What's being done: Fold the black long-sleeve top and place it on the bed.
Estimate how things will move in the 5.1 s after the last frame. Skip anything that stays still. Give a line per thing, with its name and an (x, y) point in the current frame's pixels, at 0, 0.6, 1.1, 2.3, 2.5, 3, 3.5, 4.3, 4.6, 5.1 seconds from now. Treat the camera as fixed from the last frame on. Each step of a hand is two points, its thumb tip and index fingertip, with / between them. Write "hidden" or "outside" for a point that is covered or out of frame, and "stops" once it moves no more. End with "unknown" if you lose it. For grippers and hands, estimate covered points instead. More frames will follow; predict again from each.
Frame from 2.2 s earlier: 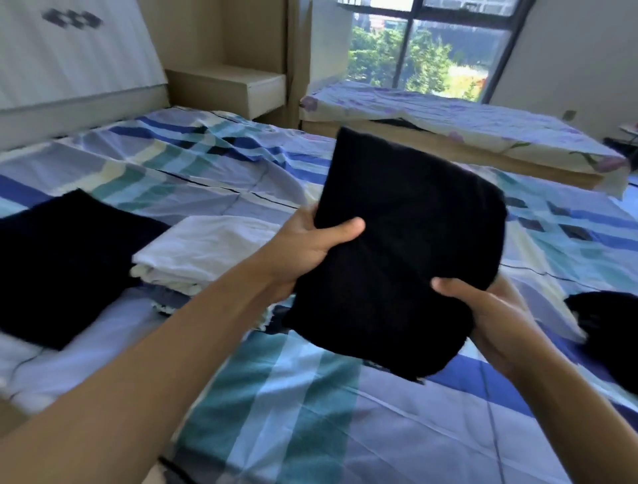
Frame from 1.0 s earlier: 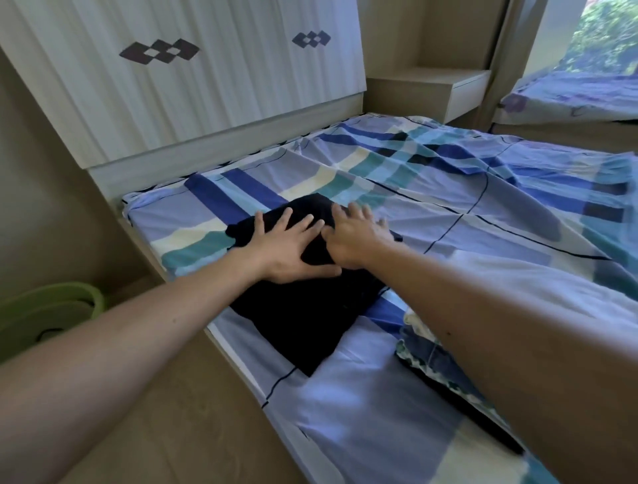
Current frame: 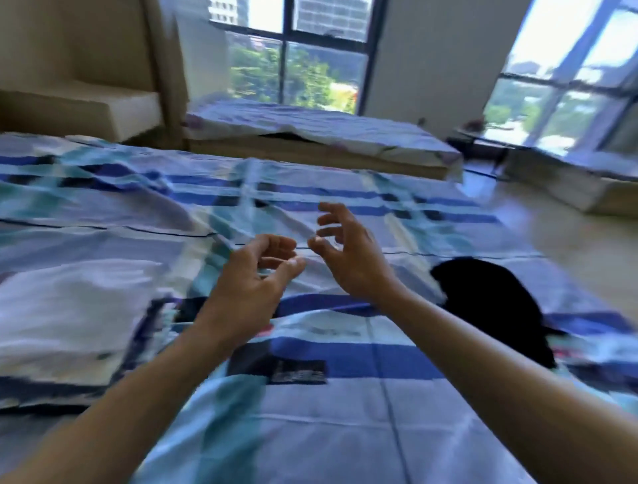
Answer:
black long-sleeve top: (493, 304) (489, 293) (466, 265) (395, 324) (396, 326) (408, 339) (413, 334) (398, 219) (358, 127) (375, 205)
left hand: (305, 258)/(300, 251) (380, 332)/(380, 321) (390, 315)/(379, 304) (241, 233)/(253, 238) (281, 263)/(274, 260) (381, 325)/(358, 329) (372, 287)/(349, 308) (354, 150)/(344, 138) (326, 19)/outside (270, 116)/(252, 117)
right hand: (309, 241)/(317, 210) (504, 329)/(504, 309) (472, 245)/(480, 233) (471, 283)/(471, 265) (457, 292)/(456, 273) (396, 301)/(391, 273) (395, 313)/(376, 291) (437, 185)/(435, 176) (540, 68)/(527, 55) (575, 102)/(555, 109)

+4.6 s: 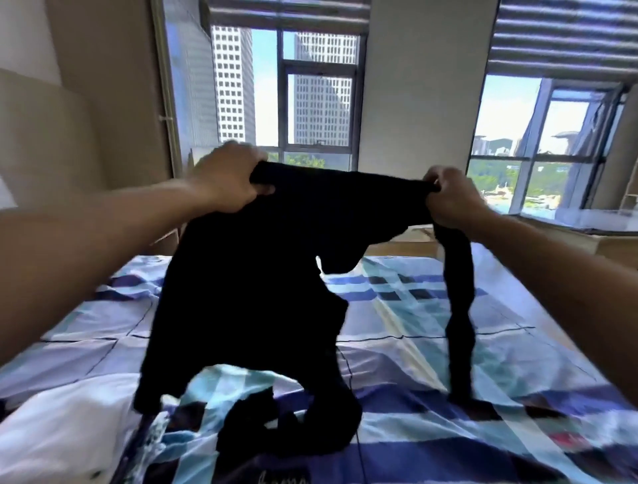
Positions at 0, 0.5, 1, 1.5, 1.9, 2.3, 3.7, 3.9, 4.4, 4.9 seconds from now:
black long-sleeve top: (274, 279) (300, 311) (285, 351) (290, 361) (318, 401) (274, 452) (303, 332) (312, 325) (344, 308) (364, 289)
left hand: (273, 189)/(259, 180) (240, 249)/(228, 251) (290, 263)/(286, 264) (255, 299)/(246, 278) (337, 361)/(337, 357) (193, 480)/outside (242, 179)/(257, 187) (221, 213)/(230, 224) (235, 172)/(237, 185) (230, 156)/(241, 162)
right hand: (432, 199)/(420, 192) (464, 219)/(455, 222) (447, 294)/(449, 302) (414, 296)/(416, 297) (347, 303)/(346, 300) (344, 457)/(312, 415) (402, 306)/(393, 311) (408, 252)/(398, 258) (466, 173)/(451, 170) (504, 165)/(493, 172)

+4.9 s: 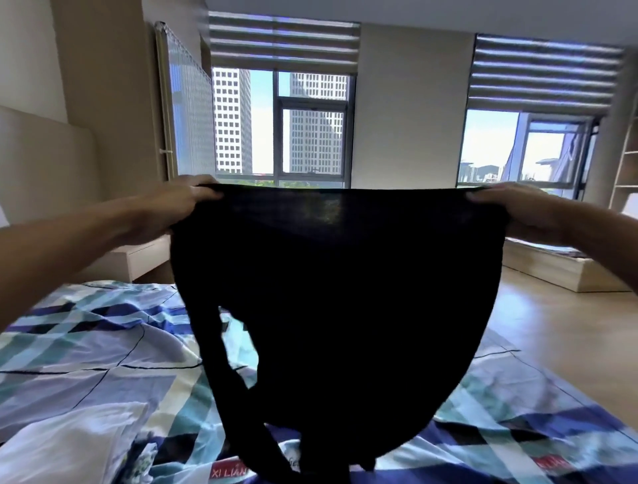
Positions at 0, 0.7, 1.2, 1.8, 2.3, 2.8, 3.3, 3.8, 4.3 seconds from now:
black long-sleeve top: (344, 314) (364, 233) (364, 324) (332, 447) outside outside outside outside outside
left hand: (224, 196)/(233, 202) (214, 16)/(212, 59) (243, 175)/(241, 193) (256, 339)/(250, 350) (383, 404)/(378, 393) (421, 450)/(408, 409) (423, 461)/(409, 422) (425, 459)/(409, 423) (430, 452)/(411, 422)
right hand: (463, 202)/(455, 208) (589, 57)/(583, 63) (487, 179)/(488, 194) (384, 334)/(390, 341) (445, 429)/(459, 439) (534, 463)/(536, 473) outside (619, 422)/(621, 426) outside

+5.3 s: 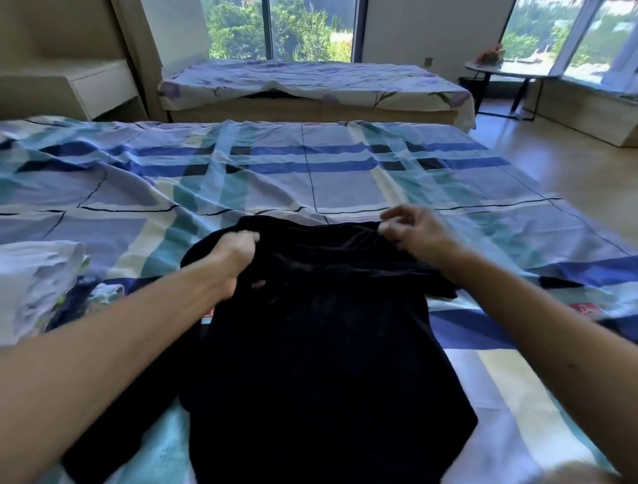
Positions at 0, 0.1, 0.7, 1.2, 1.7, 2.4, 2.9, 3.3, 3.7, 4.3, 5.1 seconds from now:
black long-sleeve top: (319, 349) (320, 350) (320, 350) (311, 349) (293, 350) (320, 345) (322, 350) (321, 349) (318, 349) (323, 344) (327, 335)
left hand: (262, 240)/(271, 245) (254, 269)/(255, 280) (245, 329)/(246, 329) (168, 373)/(147, 355) (180, 239)/(206, 261) (201, 294)/(218, 271) (198, 304)/(214, 279) (208, 249)/(217, 258) (233, 222)/(218, 235) (269, 257)/(256, 216) (274, 238)/(270, 229)
right hand: (377, 232)/(379, 223) (380, 278)/(378, 251) (403, 255)/(388, 249) (313, 279)/(301, 251) (142, 331)/(171, 274) (285, 312)/(300, 338) (319, 320)/(323, 323) (346, 297)/(340, 299) (350, 298)/(347, 306) (398, 263)/(403, 237) (391, 238)/(384, 231)

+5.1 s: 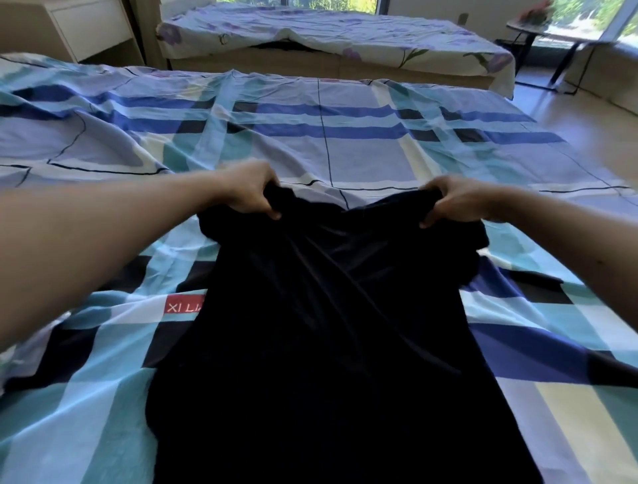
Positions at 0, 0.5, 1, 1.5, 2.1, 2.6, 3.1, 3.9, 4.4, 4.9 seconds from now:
black long-sleeve top: (339, 339) (337, 302) (337, 373) (343, 344) (341, 340) (327, 341) (244, 378) (247, 340) (246, 350) (15, 280)
left hand: (280, 217)/(275, 205) (254, 176)/(239, 174) (227, 386)/(169, 370) (266, 269)/(257, 237) (247, 250)/(236, 235) (364, 416)/(366, 330) (279, 226)/(318, 263) (250, 287)/(193, 267) (239, 319)/(228, 286) outside
right hand: (426, 226)/(417, 217) (457, 196)/(472, 190) (471, 390)/(509, 385) (422, 277)/(451, 257) (445, 253)/(454, 280) (449, 333)/(436, 332) (290, 268)/(281, 261) (291, 333)/(302, 286) (294, 335)/(274, 283) (91, 211)/(85, 117)

